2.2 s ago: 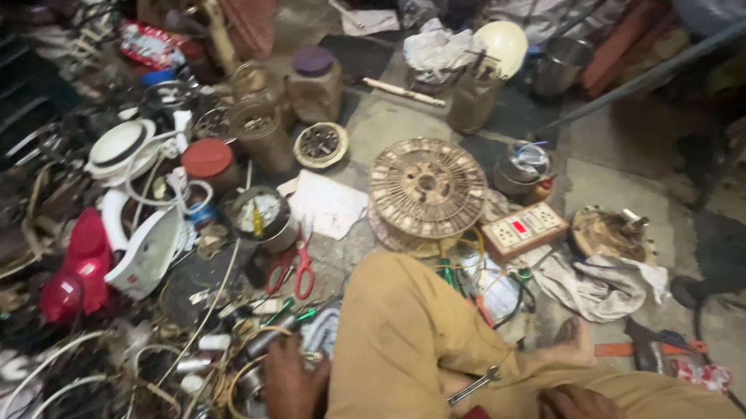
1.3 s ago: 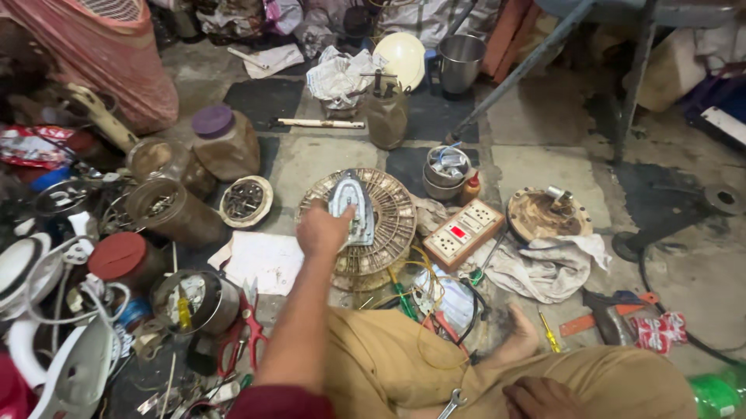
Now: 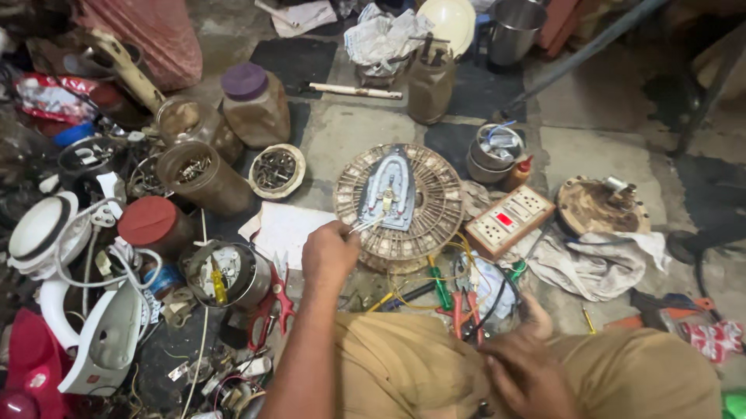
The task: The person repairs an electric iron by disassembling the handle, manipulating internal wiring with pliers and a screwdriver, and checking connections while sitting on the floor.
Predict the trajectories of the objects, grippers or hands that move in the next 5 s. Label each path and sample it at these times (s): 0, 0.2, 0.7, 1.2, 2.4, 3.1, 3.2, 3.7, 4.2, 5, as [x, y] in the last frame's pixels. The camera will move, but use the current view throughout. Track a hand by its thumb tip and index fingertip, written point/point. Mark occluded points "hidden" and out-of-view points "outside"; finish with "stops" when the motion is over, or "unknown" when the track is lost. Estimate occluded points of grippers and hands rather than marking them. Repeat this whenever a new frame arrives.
left hand: [356, 234]/[350, 232] [357, 237]/[350, 242] [354, 221]/[346, 226] [363, 239]/[362, 240] [382, 220]/[380, 215] [381, 224]/[379, 216] [382, 223]/[377, 217] [384, 220]/[378, 213] [382, 223]/[380, 214] [382, 217]/[375, 204]
right hand: [493, 360]/[487, 348] [457, 298]/[448, 286] [436, 281]/[431, 268] [436, 292]/[436, 285] [471, 302]/[481, 297] [470, 301]/[480, 294] [469, 300]/[478, 293] stops

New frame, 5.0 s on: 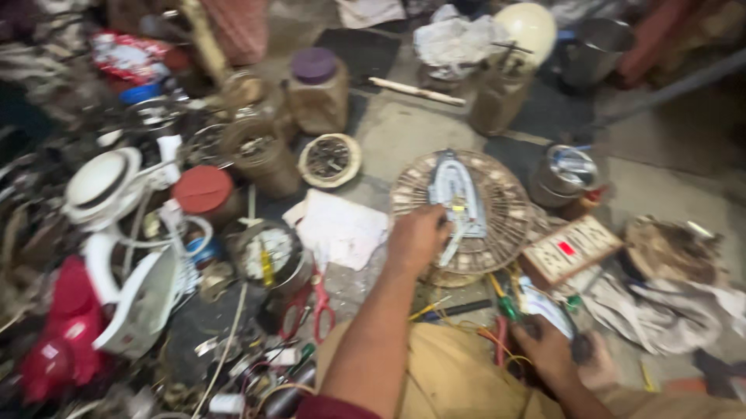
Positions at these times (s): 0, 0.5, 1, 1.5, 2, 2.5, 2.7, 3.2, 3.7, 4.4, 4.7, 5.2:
left hand: [450, 225]/[444, 210] [448, 232]/[449, 219] [450, 231]/[450, 221] [449, 232]/[450, 222] [451, 231]/[448, 221] [454, 233]/[448, 220] [450, 234]/[452, 223] [454, 231]/[447, 221] [450, 227]/[446, 221] [432, 208]/[432, 201] [437, 220]/[440, 212] [443, 224]/[450, 218]
right hand: [516, 328]/[522, 321] [520, 328]/[526, 327] [520, 327]/[524, 326] [521, 326]/[526, 326] [518, 328]/[523, 328] [517, 329]/[526, 324] [520, 330]/[527, 324] [517, 330]/[526, 324] [518, 330]/[528, 324] [469, 238]/[469, 229] [457, 233]/[457, 229] [455, 233]/[457, 231]

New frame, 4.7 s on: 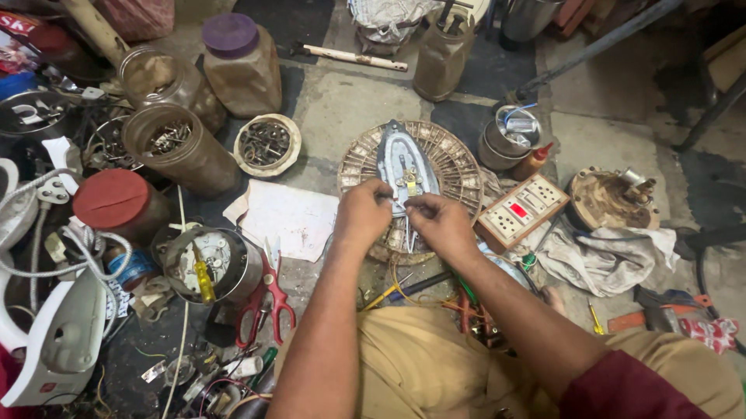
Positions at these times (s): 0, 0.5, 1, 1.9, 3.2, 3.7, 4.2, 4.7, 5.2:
left hand: [387, 200]/[389, 190] [394, 203]/[400, 195] [400, 198]/[399, 198] [352, 185]/[345, 177] [388, 281]/[392, 276] [387, 300]/[392, 286] [390, 301]/[391, 292] [459, 383]/[461, 364] [407, 358]/[408, 342]
right hand: [409, 211]/[409, 207] [406, 212]/[408, 209] [407, 216]/[412, 214] outside outside outside outside [480, 351]/[470, 338] [484, 328]/[481, 314]

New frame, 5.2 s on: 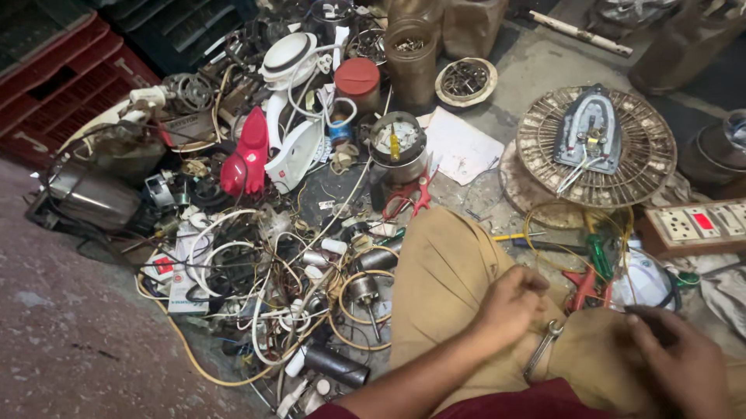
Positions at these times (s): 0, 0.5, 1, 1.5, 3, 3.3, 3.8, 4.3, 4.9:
left hand: [540, 295]/[546, 284] [573, 310]/[568, 306] [574, 302]/[570, 297] [410, 204]/[395, 212] [419, 221]/[419, 222] [391, 230]/[387, 225] [290, 224]/[282, 220] [415, 237]/[416, 230] [560, 280]/[576, 275]
right hand: [630, 323]/[631, 313] [601, 342]/[606, 331] [601, 341]/[604, 332] [602, 341]/[605, 330] [602, 329]/[607, 318] [602, 323]/[606, 313] [606, 334]/[608, 321] [624, 304]/[624, 293] [566, 293]/[564, 276]

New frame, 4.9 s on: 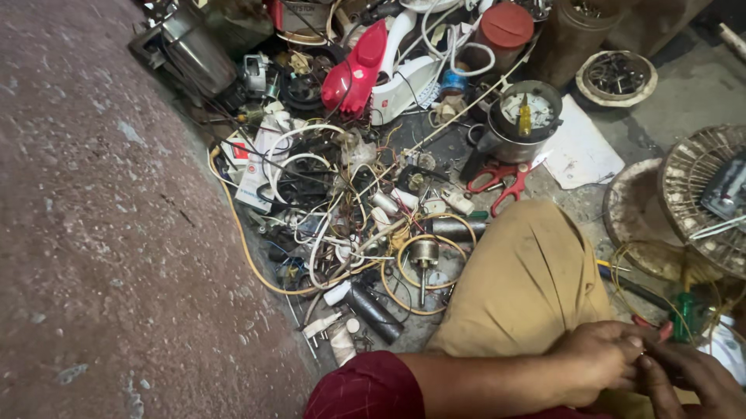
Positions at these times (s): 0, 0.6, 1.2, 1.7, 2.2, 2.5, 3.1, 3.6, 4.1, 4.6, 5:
beige rotary switch with wires: hidden hidden hidden hidden [297, 215] outside outside [665, 335] [682, 348] [635, 284] [615, 258]
left hand: [639, 341]/[658, 344] [570, 283]/[590, 251] [295, 241]/[274, 251] [299, 245]/[309, 236] [302, 250]/[296, 234] [300, 84]/[301, 78] [727, 378]/outside [619, 330]/[653, 338] [637, 284]/[669, 314] [639, 242]/[653, 260] [610, 217]/[629, 233]
right hand: [644, 359]/[652, 341] outside outside [737, 385]/[728, 382] [727, 391]/[716, 387] [708, 385]/[691, 377] outside [666, 373]/[724, 337] [666, 363]/[727, 347] outside [666, 389]/[663, 376]

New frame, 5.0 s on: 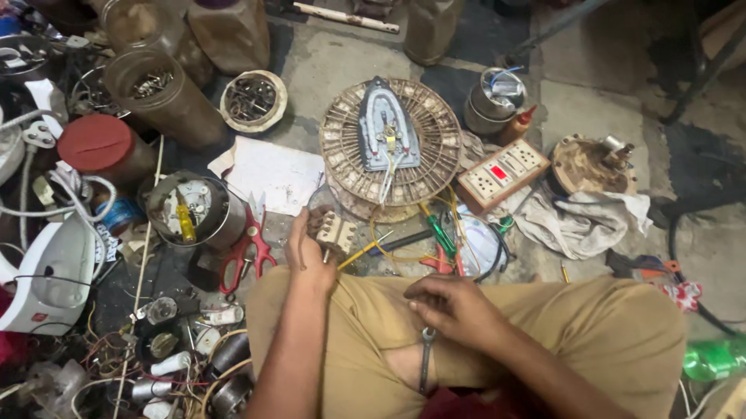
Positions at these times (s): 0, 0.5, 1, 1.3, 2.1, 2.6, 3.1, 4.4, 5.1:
yellow-handled screwdriver: [184, 218] [184, 218] [184, 218] [184, 218] [184, 218] [184, 218] [184, 218] [401, 239] [371, 250]
left hand: [302, 212]/[325, 209] [318, 211]/[344, 214] [296, 211]/[317, 207] [300, 212]/[320, 210] [299, 214]/[322, 211] [298, 209]/[322, 206] [308, 211]/[329, 206] [316, 206]/[342, 207] [317, 208]/[357, 214]
right hand: [414, 310]/[409, 299] [358, 357]/[353, 344] [324, 370]/[324, 352] [338, 387]/[336, 368] [405, 317]/[392, 303] [395, 367]/[376, 347] [310, 365]/[278, 328] [392, 248]/[384, 227] [356, 266]/[349, 236]

